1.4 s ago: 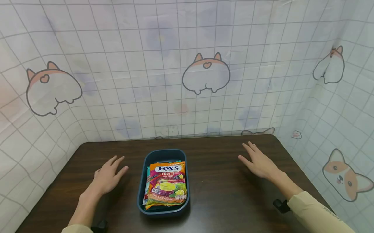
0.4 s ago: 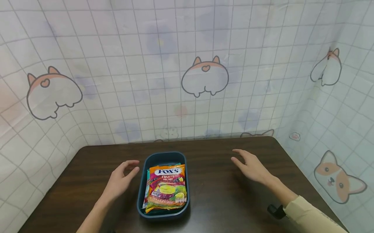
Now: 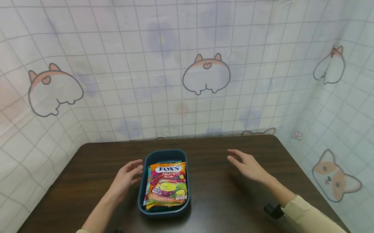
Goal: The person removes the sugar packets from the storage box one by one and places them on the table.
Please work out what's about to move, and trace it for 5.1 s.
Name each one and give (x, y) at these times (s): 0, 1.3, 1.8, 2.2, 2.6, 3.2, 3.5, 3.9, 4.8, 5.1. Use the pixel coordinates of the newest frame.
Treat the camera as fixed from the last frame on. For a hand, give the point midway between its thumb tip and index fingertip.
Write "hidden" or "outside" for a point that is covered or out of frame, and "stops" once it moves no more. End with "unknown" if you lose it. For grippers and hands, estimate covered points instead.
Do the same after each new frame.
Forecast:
right hand: (225, 152) (203, 159) (189, 160) (180, 159) (175, 160) (171, 162) stops

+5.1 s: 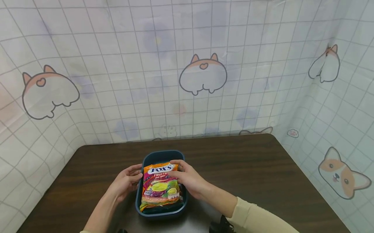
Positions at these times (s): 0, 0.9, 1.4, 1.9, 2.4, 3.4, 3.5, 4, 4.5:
orange Fox's Fruits candy packet: (160, 186) (160, 184) (160, 184) (160, 183) (158, 182) (165, 179) (166, 178) (174, 173) (183, 170)
right hand: (170, 165) (167, 164) (163, 168) (161, 171) (159, 171) (165, 167) (167, 166) (175, 161) (183, 159)

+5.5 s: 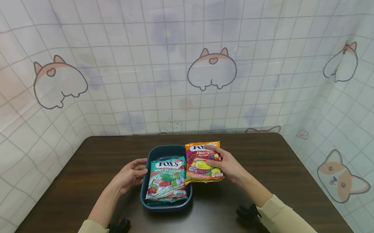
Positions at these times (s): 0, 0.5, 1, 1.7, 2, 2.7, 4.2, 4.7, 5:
right hand: (205, 151) (212, 151) (210, 152) (208, 153) (206, 153) (214, 148) (189, 157) (184, 157) (182, 156)

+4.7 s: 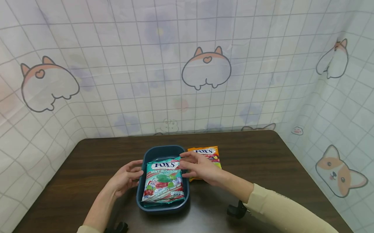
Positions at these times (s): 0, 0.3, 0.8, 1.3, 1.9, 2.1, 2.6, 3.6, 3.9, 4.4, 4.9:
right hand: (180, 158) (178, 157) (175, 158) (173, 158) (171, 160) (172, 159) (172, 159) (169, 162) (168, 164) (165, 165) (162, 167)

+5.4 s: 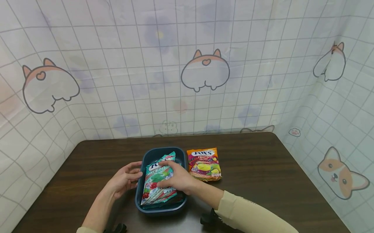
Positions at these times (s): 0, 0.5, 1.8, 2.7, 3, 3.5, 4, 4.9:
teal Fox's Mint Blossom candy packet: (159, 179) (159, 179) (168, 175) (184, 164) (191, 162) (205, 159) (219, 158) (239, 158)
right hand: (159, 170) (158, 173) (168, 168) (184, 158) (191, 155) (204, 151) (218, 150) (237, 150)

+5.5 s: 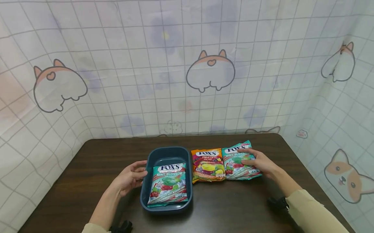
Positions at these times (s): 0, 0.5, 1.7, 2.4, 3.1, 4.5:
teal Fox's Mint Blossom candy packet: (168, 184) (168, 184) (168, 184) (167, 185) (164, 181) (187, 164)
right hand: (237, 153) (236, 155) (178, 162) (172, 166) (165, 168) (188, 158)

